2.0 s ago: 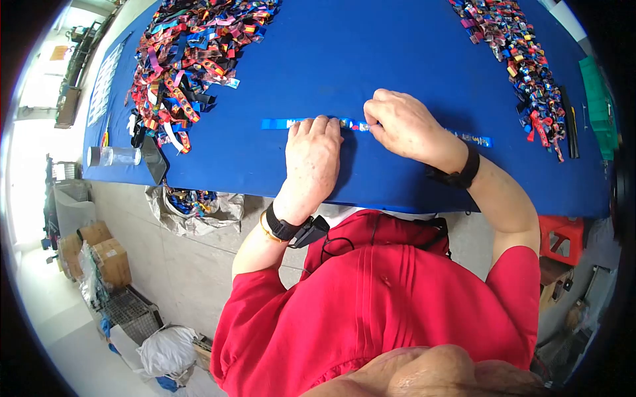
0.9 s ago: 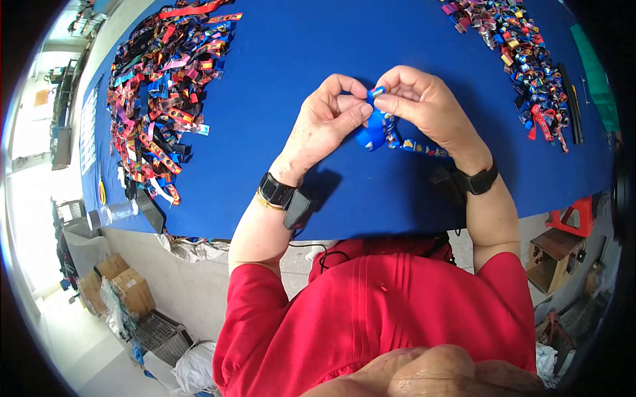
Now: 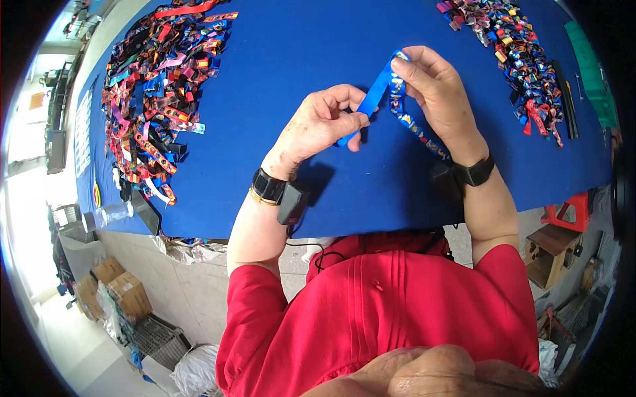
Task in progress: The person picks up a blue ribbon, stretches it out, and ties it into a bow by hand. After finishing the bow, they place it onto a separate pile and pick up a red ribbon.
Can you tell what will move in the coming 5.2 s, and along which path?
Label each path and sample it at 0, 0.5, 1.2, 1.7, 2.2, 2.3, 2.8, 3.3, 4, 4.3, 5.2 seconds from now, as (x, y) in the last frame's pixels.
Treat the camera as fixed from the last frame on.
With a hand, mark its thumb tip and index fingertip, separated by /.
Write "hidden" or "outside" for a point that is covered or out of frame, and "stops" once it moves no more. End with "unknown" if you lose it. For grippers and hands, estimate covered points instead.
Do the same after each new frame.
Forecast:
blue patterned ribbon: (396, 84) (388, 106) (370, 97) (359, 93) (349, 87) (350, 92) (338, 106) (350, 112) (372, 109) (370, 112) (352, 74)
left hand: (365, 120)/(371, 112) (366, 103)/(370, 102) (368, 103)/(371, 110) (353, 91)/(360, 94) (308, 69)/(325, 72) (311, 74)/(327, 78) (322, 90)/(330, 99) (345, 100)/(345, 107) (359, 116)/(369, 119) (362, 116)/(374, 117) (312, 67)/(327, 63)
right hand: (397, 64)/(393, 61) (381, 86)/(378, 78) (370, 106)/(366, 95) (370, 109)/(362, 99) (378, 110)/(373, 96) (379, 108)/(372, 94) (387, 97)/(379, 84) (386, 92)/(380, 80) (384, 89)/(376, 88) (378, 92)/(370, 91) (402, 64)/(400, 49)

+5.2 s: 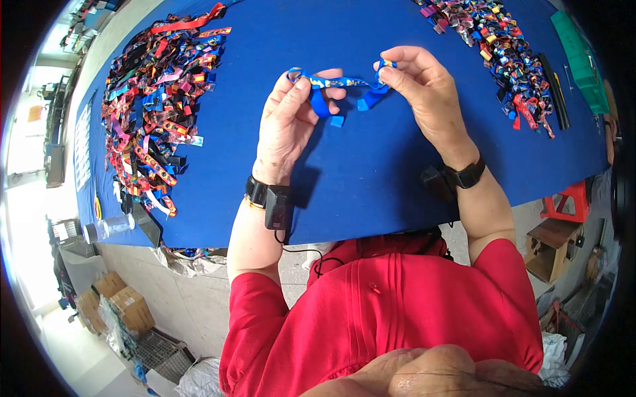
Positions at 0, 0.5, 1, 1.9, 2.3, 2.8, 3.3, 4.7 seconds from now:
blue patterned ribbon: (338, 82) (329, 109) (341, 107) (329, 104) (338, 103) (341, 102) (357, 117) (334, 100)
left hand: (300, 79)/(314, 74) (316, 96)/(332, 97) (331, 93)/(341, 94) (312, 85)/(325, 90) (327, 88)/(339, 96) (333, 89)/(346, 104) (351, 104)/(356, 115) (320, 89)/(330, 97)
right hand: (385, 70)/(382, 56) (370, 88)/(369, 75) (372, 88)/(366, 75) (370, 85)/(368, 65) (372, 85)/(365, 77) (366, 91)/(362, 86) (361, 97)/(359, 92) (368, 87)/(367, 79)

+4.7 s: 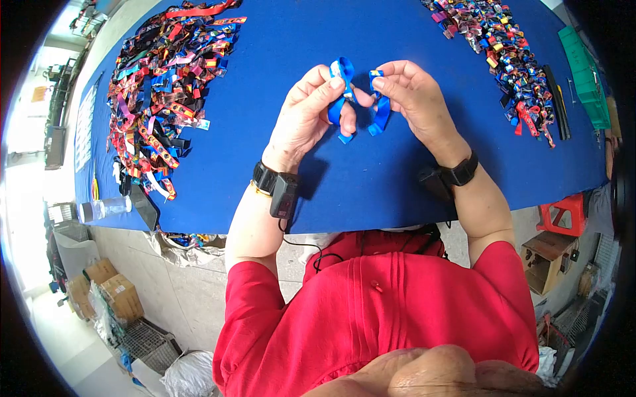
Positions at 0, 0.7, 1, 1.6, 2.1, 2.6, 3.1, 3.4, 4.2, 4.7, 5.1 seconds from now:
blue patterned ribbon: (347, 89) (360, 96) (356, 92) (367, 114) (369, 114) (365, 114) (374, 120) (374, 119) (358, 98) (367, 105) (366, 101)
left hand: (335, 76)/(344, 85) (354, 89)/(359, 94) (347, 86)/(340, 80) (360, 99)/(361, 92) (364, 103)/(360, 97) (360, 99)/(356, 94) (374, 115)/(367, 109) (373, 112)/(365, 108) (356, 97)/(344, 97) (367, 116)/(353, 109) (364, 112)/(351, 107)
right hand: (379, 80)/(379, 73) (372, 90)/(372, 77) (371, 91)/(375, 77) (372, 95)/(375, 91) (371, 96)/(370, 94) (370, 98)/(368, 91) (369, 90)/(366, 101) (373, 91)/(369, 95) (375, 110)/(372, 100) (386, 105)/(371, 90) (382, 99)/(374, 89)

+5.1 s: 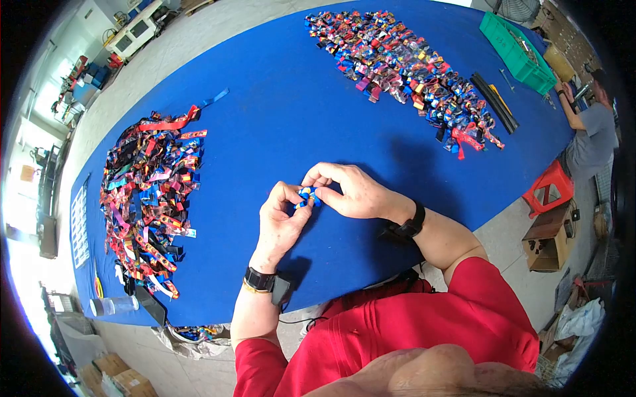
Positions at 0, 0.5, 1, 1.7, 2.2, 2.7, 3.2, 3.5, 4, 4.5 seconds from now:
left hand: (311, 203)/(299, 203) (300, 201)/(294, 199) (302, 200)/(293, 199) (303, 198)/(292, 199) (303, 197)/(293, 197) (303, 196)/(292, 197) (303, 193)/(291, 197) (302, 192)/(292, 196) (305, 196)/(294, 198) (308, 199)/(296, 200)
right hand: (319, 191)/(311, 184) (312, 197)/(303, 189) (316, 193)/(313, 190) (315, 195)/(315, 196) (315, 193)/(318, 195) (313, 196)/(316, 195) (313, 190)/(314, 194) (313, 194)/(316, 195) (316, 193)/(316, 194) (318, 198)/(319, 201)

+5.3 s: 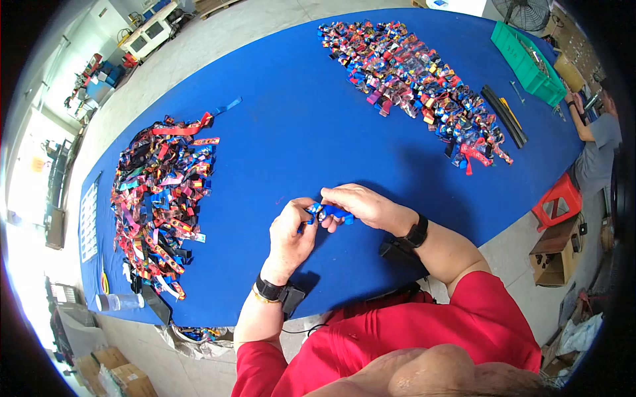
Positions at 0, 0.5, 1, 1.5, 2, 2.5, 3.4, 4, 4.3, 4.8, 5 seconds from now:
blue patterned ribbon: (322, 211) (320, 214) (322, 213) (319, 212) (315, 207) (317, 205) (312, 203) (322, 213) (324, 213) (318, 201) (313, 199)
right hand: (323, 193)/(320, 213) (321, 205)/(318, 214) (323, 204)/(319, 211) (323, 200)/(319, 208) (323, 212)/(317, 207) (325, 211)/(332, 204) (321, 211)/(328, 212) (323, 202)/(325, 213) (326, 200)/(326, 206) (327, 179)/(327, 188) (326, 183)/(326, 191)

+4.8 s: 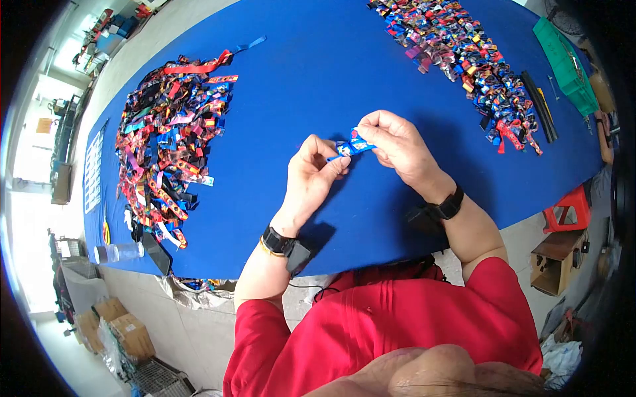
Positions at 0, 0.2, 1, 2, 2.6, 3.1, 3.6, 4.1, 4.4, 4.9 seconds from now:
blue patterned ribbon: (348, 148) (344, 145) (358, 141) (343, 149) (345, 154) (345, 155) (347, 157) (349, 161) stops
left hand: (346, 161)/(334, 159) (344, 159)/(330, 159) (344, 160)/(336, 158) (337, 153)/(335, 150) (336, 151)/(339, 151) (334, 150)/(340, 154) (337, 151)/(341, 155) (344, 160)/(344, 159) stops
right hand: (363, 125)/(360, 134) (361, 129)/(359, 138) (371, 116)/(368, 123) (354, 144)/(348, 142) (352, 146)/(346, 146) (351, 147)/(347, 146) (352, 148)/(351, 148) (355, 145)/(356, 145) (354, 151)/(353, 149) (358, 139)/(357, 139)

